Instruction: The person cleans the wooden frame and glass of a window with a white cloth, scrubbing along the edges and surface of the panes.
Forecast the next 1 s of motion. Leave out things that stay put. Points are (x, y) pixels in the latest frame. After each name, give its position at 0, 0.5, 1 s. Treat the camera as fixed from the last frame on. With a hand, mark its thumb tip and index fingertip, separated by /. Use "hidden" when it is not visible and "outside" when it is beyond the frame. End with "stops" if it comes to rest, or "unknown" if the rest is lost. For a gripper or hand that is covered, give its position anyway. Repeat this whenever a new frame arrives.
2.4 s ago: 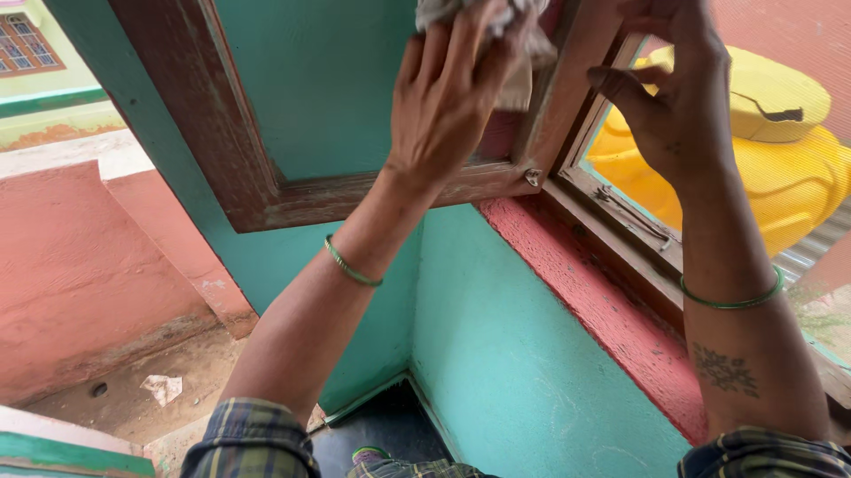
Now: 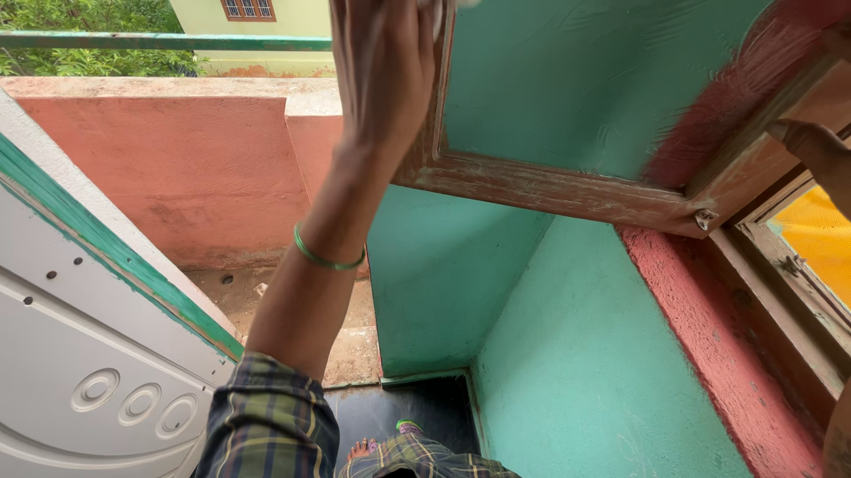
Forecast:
right hand: (766, 123)/(808, 42) (732, 161)/(767, 65) (728, 172)/(753, 133)

